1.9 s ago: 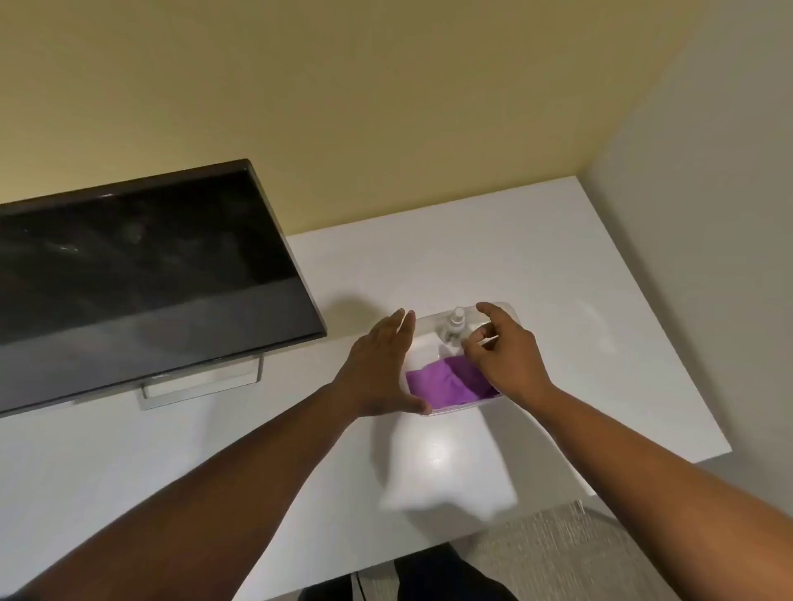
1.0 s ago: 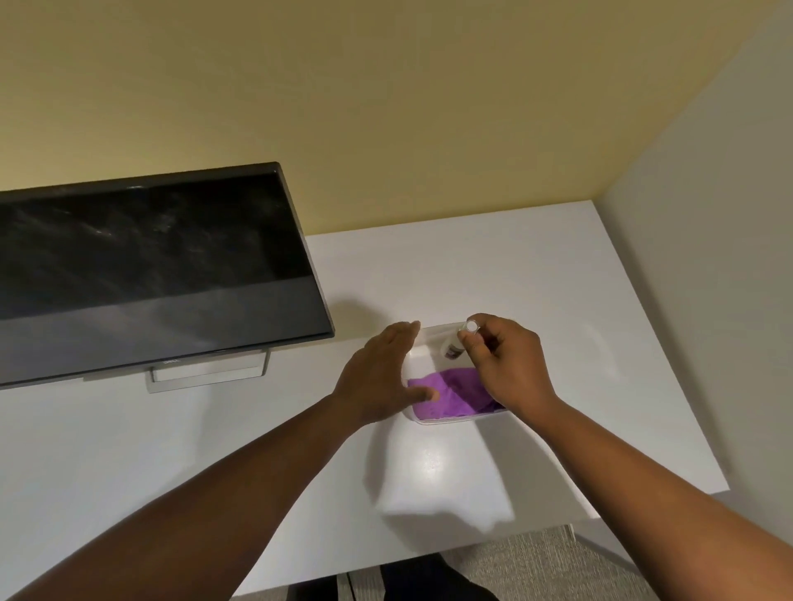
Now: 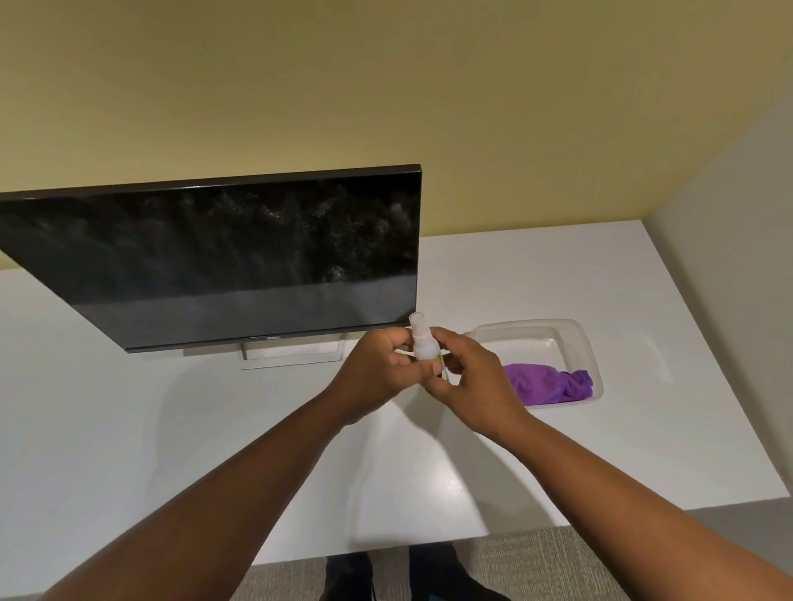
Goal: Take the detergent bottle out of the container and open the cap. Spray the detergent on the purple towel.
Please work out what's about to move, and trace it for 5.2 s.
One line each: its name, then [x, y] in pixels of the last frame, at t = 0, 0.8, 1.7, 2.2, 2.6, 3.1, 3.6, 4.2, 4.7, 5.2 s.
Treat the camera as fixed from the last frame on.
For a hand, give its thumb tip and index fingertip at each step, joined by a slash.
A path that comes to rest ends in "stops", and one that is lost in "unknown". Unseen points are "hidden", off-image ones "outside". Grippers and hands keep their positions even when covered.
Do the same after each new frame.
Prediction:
small white spray bottle with green label: [428, 349] [419, 364] [429, 371] [445, 359] stops
small clear bottle cap: [418, 322] [401, 325] [397, 348] [396, 358] [408, 366] [411, 370] stops
left hand: [438, 363]/[438, 344] [389, 316]/[416, 326] [397, 314]/[409, 319] [405, 362]/[403, 352] [416, 365]/[412, 357] [417, 372]/[414, 358] [415, 374]/[412, 359] [418, 384]/[409, 355] [467, 406]/[452, 400] [511, 396]/[506, 383]
right hand: [420, 373]/[414, 331] [400, 368]/[399, 345] [415, 378]/[419, 369] [438, 366]/[441, 352] [443, 364]/[443, 350] [444, 371]/[448, 353] [443, 367]/[448, 350] [448, 378]/[454, 341] [494, 384]/[499, 363] [541, 384]/[539, 368]

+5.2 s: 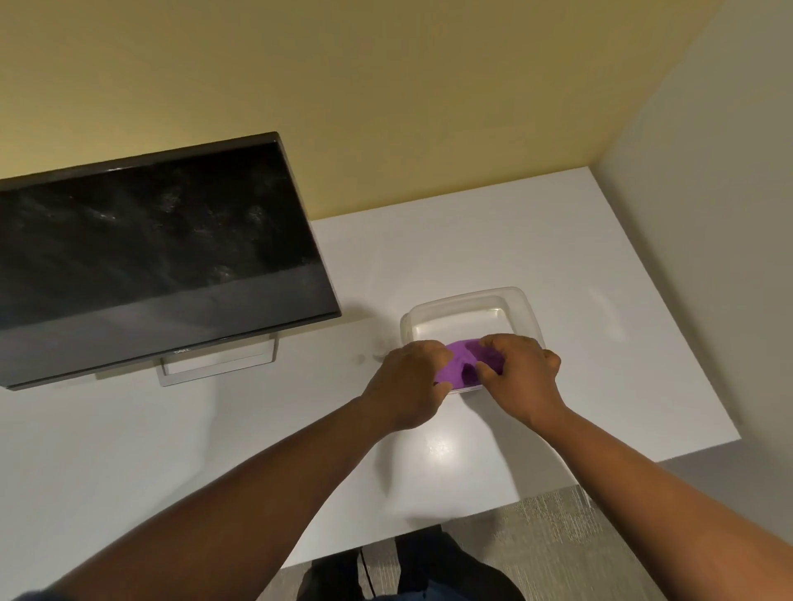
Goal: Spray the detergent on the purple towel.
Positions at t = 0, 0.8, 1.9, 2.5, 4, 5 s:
purple towel: [473, 363] [471, 364] [480, 355] [424, 367] [152, 452] [173, 439]
left hand: [446, 382]/[443, 367] [465, 382]/[447, 308] [467, 379]/[444, 300] [358, 350]/[375, 372] [72, 418]/[141, 400] [108, 406]/[181, 398]
right hand: [481, 362]/[479, 345] [475, 369]/[478, 352] [482, 362]/[479, 353] [413, 370]/[419, 344] [118, 513]/[141, 421] [156, 540]/[140, 464]

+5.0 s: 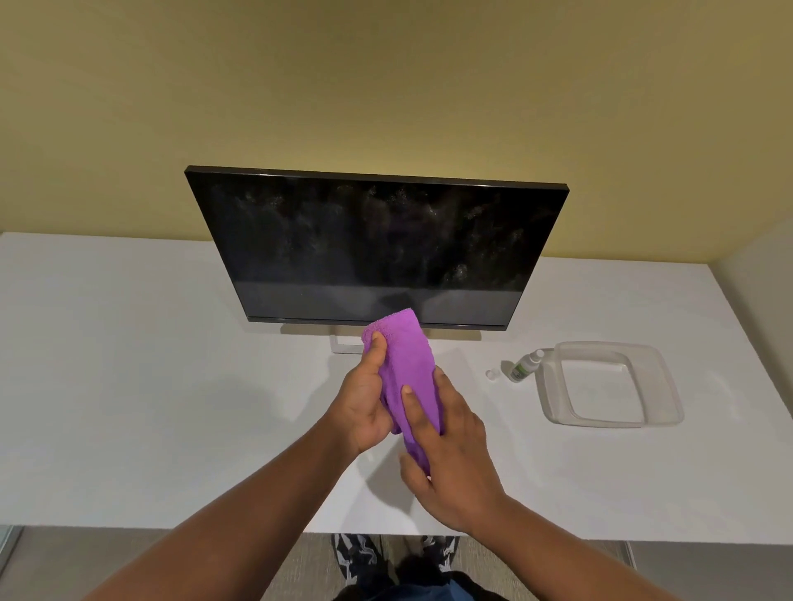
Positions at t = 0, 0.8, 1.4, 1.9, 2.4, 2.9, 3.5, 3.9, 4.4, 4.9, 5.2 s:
small white spray bottle with green label: [527, 366] [530, 362] [532, 358] [490, 360] [485, 362] [503, 373] [503, 385] [497, 399] [488, 416] [482, 421] [480, 421]
purple towel: [408, 382] [422, 405] [419, 398] [433, 402] [433, 415] [431, 410] [427, 395] [420, 379] [418, 385] stops
left hand: [382, 341]/[411, 353] [375, 353]/[411, 363] [383, 342]/[419, 357] [398, 340]/[431, 361] [398, 351]/[426, 371] [395, 350]/[427, 369] [388, 339]/[420, 354] [378, 326]/[415, 335] [372, 332]/[413, 339] [372, 335]/[411, 342] [371, 336]/[406, 343]
right hand: [403, 450]/[411, 386] [527, 370]/[545, 346] [543, 347]/[537, 351] [516, 331]/[499, 335] [452, 374]/[496, 307] [481, 375]/[498, 307] [470, 384]/[482, 322] [461, 409]/[470, 343] [476, 433]/[456, 371] [469, 438]/[449, 380] [468, 435]/[449, 377]

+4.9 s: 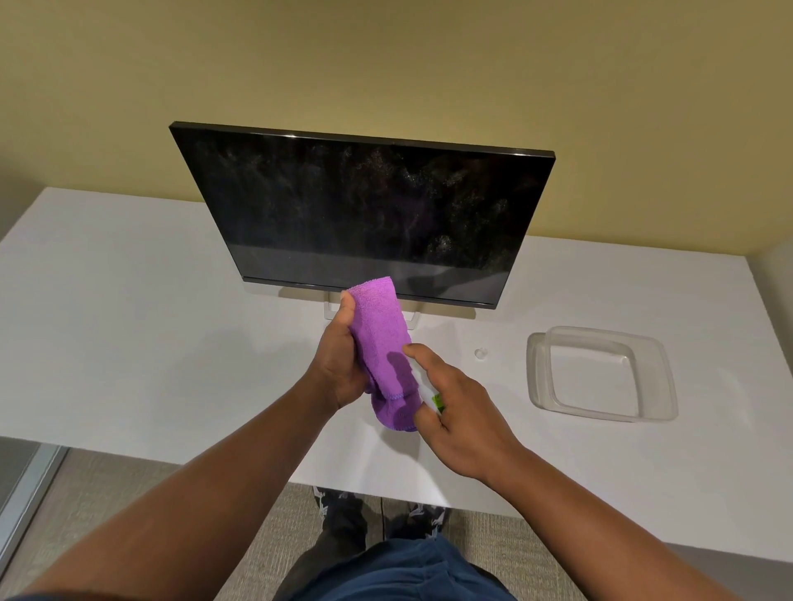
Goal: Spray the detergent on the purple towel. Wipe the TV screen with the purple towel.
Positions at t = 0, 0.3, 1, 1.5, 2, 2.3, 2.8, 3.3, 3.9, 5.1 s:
small white spray bottle with green label: [429, 389] [426, 388] [423, 391] [502, 374] [517, 359] [516, 354] [517, 351] [514, 352] stops
purple towel: [384, 353] [383, 354] [382, 359] [383, 367] [391, 370] [391, 365] [390, 365] [389, 365] [359, 368] [190, 336]
left hand: [345, 299]/[384, 309] [344, 300]/[381, 311] [349, 304]/[384, 316] [344, 311]/[386, 323] [356, 312]/[394, 323] [355, 308]/[393, 318] [352, 310]/[391, 319] [347, 307]/[389, 317] [315, 299]/[360, 313] [170, 245]/[223, 265]
right hand: [419, 405]/[404, 346] [419, 402]/[405, 343] [414, 403]/[401, 350] [496, 365]/[494, 376] [513, 349]/[510, 352] [514, 348]/[509, 353] [513, 351]/[510, 345] [509, 348]/[537, 324] [375, 311]/[361, 327] [151, 270]/[169, 282]

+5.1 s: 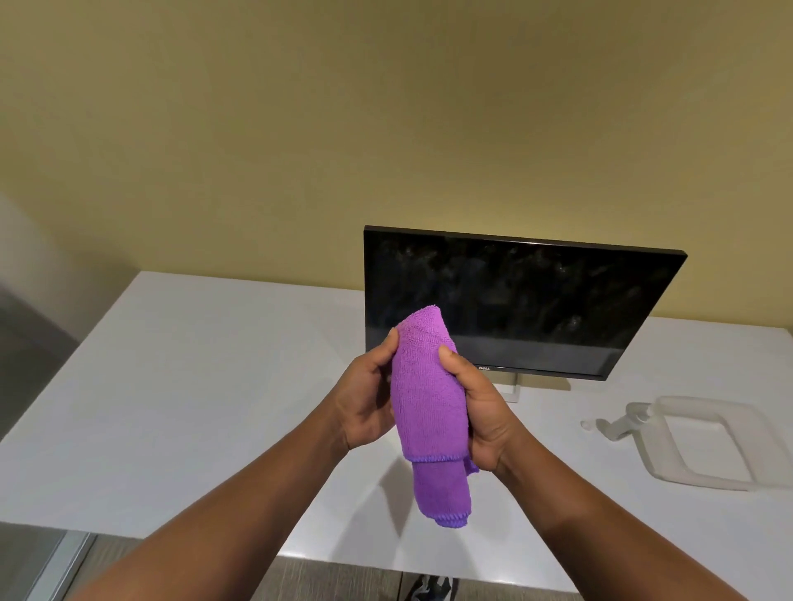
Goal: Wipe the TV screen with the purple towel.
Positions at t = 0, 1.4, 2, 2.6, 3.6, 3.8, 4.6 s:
purple towel: [430, 413] [434, 266] [407, 262] [391, 274] [391, 268] [376, 244] [399, 287]
left hand: [400, 330]/[432, 347] [357, 248]/[379, 226] [358, 245]/[379, 228] [359, 250]/[378, 226] [345, 270]/[379, 232] [344, 273]/[380, 236] [350, 268]/[378, 229]
right hand: [431, 354]/[406, 363] [414, 281]/[440, 252] [392, 281]/[405, 252] [393, 292]/[396, 265] [392, 282]/[396, 254] [377, 263]/[378, 243] [399, 290]/[411, 266]

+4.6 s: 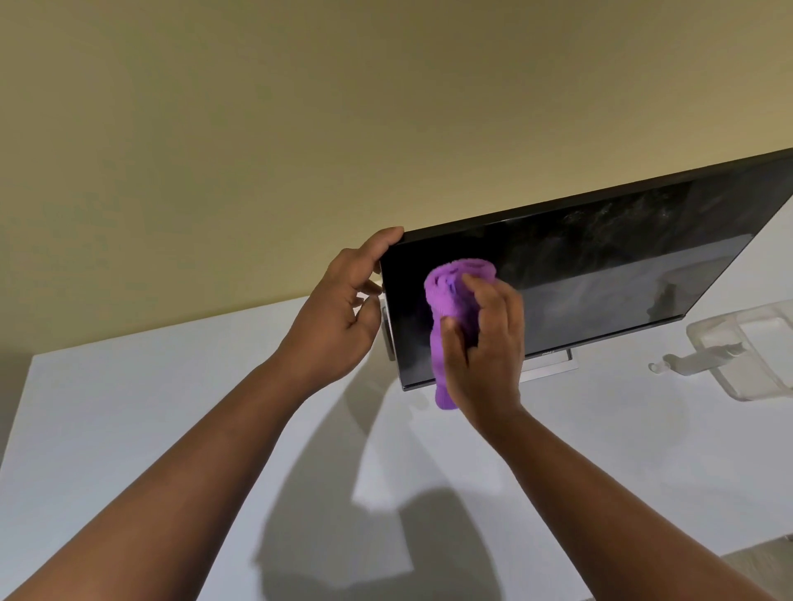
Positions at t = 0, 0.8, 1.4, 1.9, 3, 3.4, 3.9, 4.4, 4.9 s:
purple towel: [449, 311] [414, 358] [437, 366] [437, 356] [405, 384] [414, 386] [402, 420] [420, 437] [429, 441]
left hand: [365, 304]/[394, 235] [363, 317]/[403, 239] [363, 315]/[402, 241] [382, 302]/[398, 233] stops
right hand: [448, 314]/[457, 275] [419, 356]/[421, 328] [438, 350]/[447, 327] [433, 357]/[439, 328] [404, 385]/[409, 356] [408, 387]/[417, 360] [400, 404]/[407, 376] [414, 407]/[411, 388] [421, 409]/[418, 386]

